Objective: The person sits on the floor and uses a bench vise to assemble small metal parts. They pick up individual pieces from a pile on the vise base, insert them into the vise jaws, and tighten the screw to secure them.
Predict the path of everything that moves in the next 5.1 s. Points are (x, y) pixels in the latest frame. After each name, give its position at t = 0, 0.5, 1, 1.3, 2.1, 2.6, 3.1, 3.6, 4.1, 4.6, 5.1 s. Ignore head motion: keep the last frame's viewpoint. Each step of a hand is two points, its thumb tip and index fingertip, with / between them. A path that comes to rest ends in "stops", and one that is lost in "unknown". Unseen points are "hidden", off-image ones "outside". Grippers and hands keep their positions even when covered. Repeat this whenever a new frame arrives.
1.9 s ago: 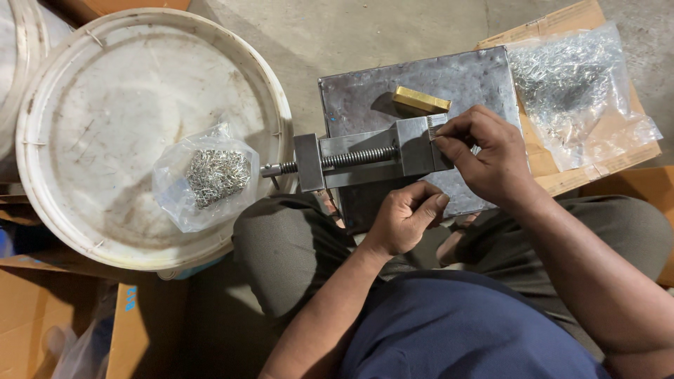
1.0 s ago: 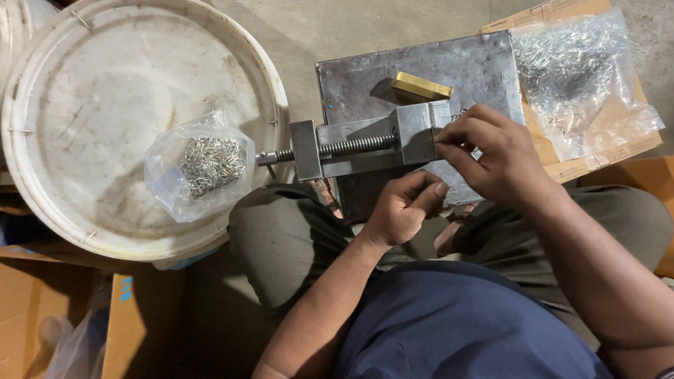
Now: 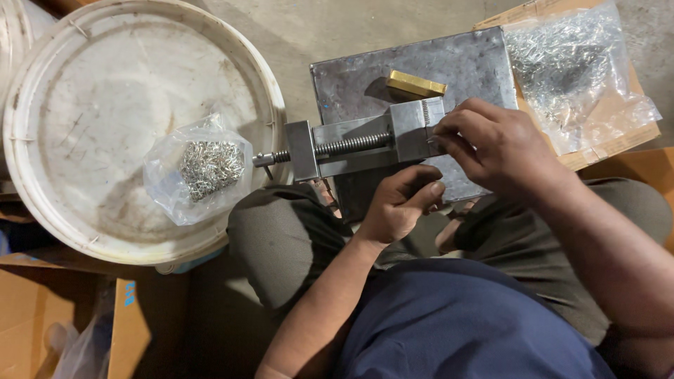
small metal pin: hidden hidden hidden hidden hidden hidden (444, 159) (452, 160) (447, 167) (453, 167) (463, 164)
left hand: (439, 188)/(444, 180) (440, 189)/(443, 179) (436, 192)/(438, 182) (419, 190)/(423, 184) (435, 177)/(427, 166) (452, 170)/(440, 144) (456, 174)/(448, 154) (454, 177)/(448, 161) (446, 167)/(446, 166) (452, 170)/(451, 172) (454, 169)/(454, 163)
right hand: (440, 140)/(445, 131) (437, 143)/(442, 135) (488, 145)/(491, 135) (452, 160)/(463, 136) (453, 140)/(460, 137) (457, 140)/(460, 137) (452, 158)/(449, 158) (457, 163)/(451, 164) (454, 167)/(449, 162) (455, 169)/(451, 170) (456, 170)/(454, 163)

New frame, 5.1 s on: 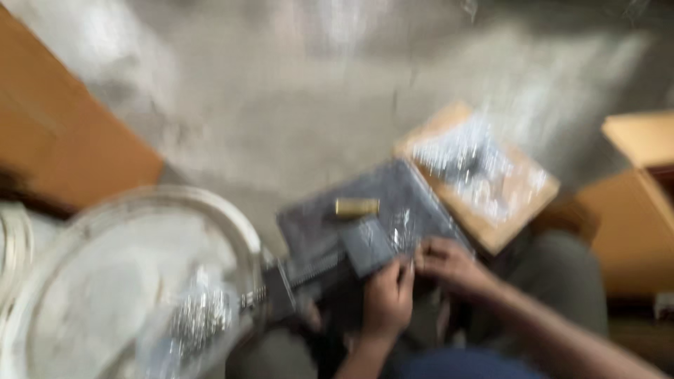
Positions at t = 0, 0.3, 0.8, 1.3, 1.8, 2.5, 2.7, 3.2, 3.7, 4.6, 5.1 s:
small metal pin: (419, 259) (423, 256) (382, 241) hidden hidden hidden hidden hidden hidden hidden hidden
small metal pin: hidden hidden hidden hidden (417, 265) (384, 245) (384, 245) hidden hidden hidden hidden
left hand: (411, 266)/(410, 260) (415, 267)/(414, 263) (416, 271)/(417, 270) (416, 269)/(415, 263) (415, 271)/(414, 264) (424, 272)/(417, 265) (425, 274)/(418, 271) (404, 277)/(399, 275) (382, 293)/(377, 287) (379, 290)/(373, 283) (404, 301)/(387, 287)
right hand: (417, 264)/(414, 259) (433, 251)/(429, 248) (392, 242)/(388, 234) (409, 230)/(406, 223) (428, 269)/(426, 265) (394, 246)/(392, 236) (394, 247)/(392, 238) (420, 227)/(419, 222) (415, 292)/(406, 277) (402, 289)/(391, 276) (394, 280)/(395, 282)

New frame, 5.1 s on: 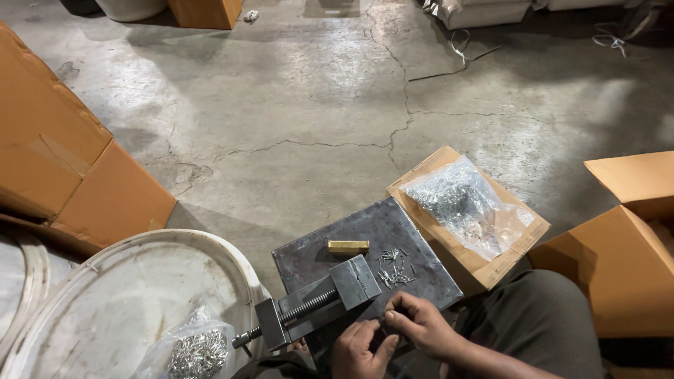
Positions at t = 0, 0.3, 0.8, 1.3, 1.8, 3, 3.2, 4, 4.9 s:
small metal pin: (381, 319) (378, 322) (374, 302) (368, 280) (363, 278) hidden hidden hidden hidden
left hand: (396, 336)/(380, 322) (391, 336)/(382, 334) (377, 336)/(380, 324) (389, 328)/(379, 316) (390, 329)/(380, 317) (383, 322)/(370, 312) (394, 306)/(381, 296) (412, 314)/(401, 302) (409, 311)/(400, 301)
right hand: (386, 315)/(388, 316) (384, 319)/(386, 322) (398, 328)/(397, 319) (375, 282)/(375, 273) (373, 284)/(371, 275) (399, 306)/(388, 266) (404, 288)/(403, 264) (401, 283)/(408, 279) (402, 281)/(399, 273)

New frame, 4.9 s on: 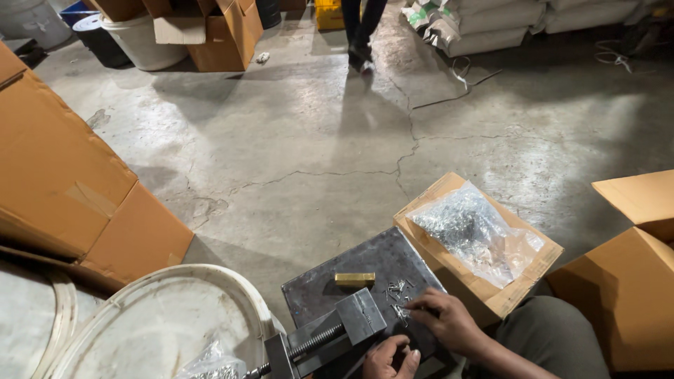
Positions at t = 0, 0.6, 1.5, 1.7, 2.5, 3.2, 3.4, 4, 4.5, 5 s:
small metal pin: hidden (408, 342) (406, 343) (404, 343) (376, 319) (375, 320) hidden hidden hidden hidden
left hand: (420, 348)/(411, 336) (417, 348)/(416, 340) (407, 348)/(408, 347) (406, 347)/(408, 348) (412, 350)/(412, 337) (413, 350)/(415, 343) (414, 350)/(412, 338) (406, 353)/(405, 351) (411, 350)/(409, 352) (412, 349)/(410, 347)
right hand: (412, 315)/(408, 307) (407, 339)/(407, 333) (409, 342)/(405, 339) (410, 345)/(411, 340) (384, 320)/(383, 312) (384, 323)/(378, 312) (400, 314)/(390, 302) (428, 321)/(428, 308) (416, 316)/(418, 311) (417, 313)/(420, 307)

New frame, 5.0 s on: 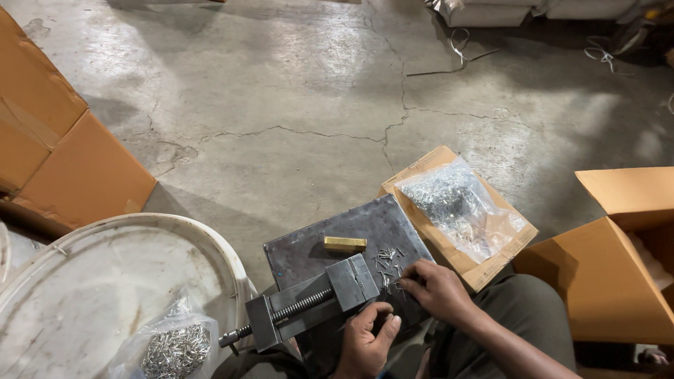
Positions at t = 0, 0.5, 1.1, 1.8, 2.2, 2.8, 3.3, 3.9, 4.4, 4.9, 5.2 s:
small metal pin: hidden hidden (403, 318) (399, 319) (397, 317) (371, 290) (368, 288) hidden hidden hidden hidden
small metal pin: hidden hidden hidden hidden hidden hidden hidden (385, 321) (369, 290) (367, 290) hidden
left hand: (397, 318)/(394, 315) (398, 316)/(392, 303) (400, 327)/(399, 306) (390, 317)/(393, 317) (392, 318)/(394, 320) (378, 317)/(386, 322) (379, 317)/(389, 322) (377, 321)/(388, 331) (393, 326)/(395, 321) stops
right hand: (403, 283)/(406, 277) (403, 296)/(407, 288) (408, 321)/(407, 312) (406, 321)/(410, 304) (405, 320)/(405, 310) (380, 295)/(382, 288) (375, 295)/(375, 285) (392, 325)/(390, 315) (376, 292)/(377, 284) (375, 294)/(374, 286) (400, 282)/(397, 274)

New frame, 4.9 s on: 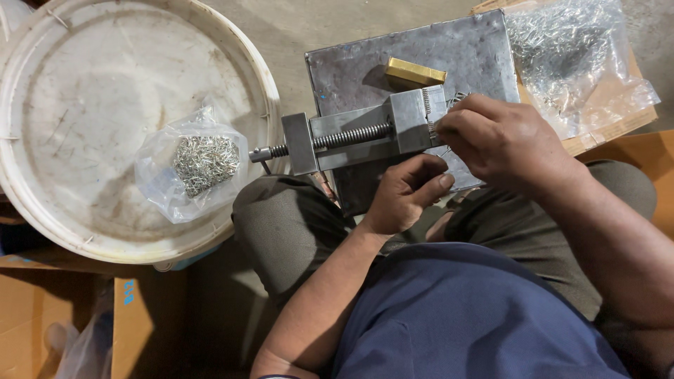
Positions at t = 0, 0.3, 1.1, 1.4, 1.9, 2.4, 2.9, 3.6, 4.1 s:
small metal pin: hidden hidden hidden hidden hidden (448, 169) (448, 165) (450, 174) (440, 126)
left hand: (448, 181)/(450, 174) (444, 179)/(447, 173) (442, 183)/(440, 179) (440, 182)/(438, 178) (436, 185)/(431, 179) (453, 185)/(445, 166) (450, 181)/(450, 166) (448, 183)/(447, 183) (447, 177)/(450, 167)
right hand: (443, 139)/(445, 129) (474, 132)/(475, 122) (467, 194)/(463, 174) (469, 172)/(463, 159) (447, 164)/(445, 159) (456, 167)/(449, 174) (459, 165)/(450, 166) (458, 174)/(460, 168) (449, 131)/(454, 122)

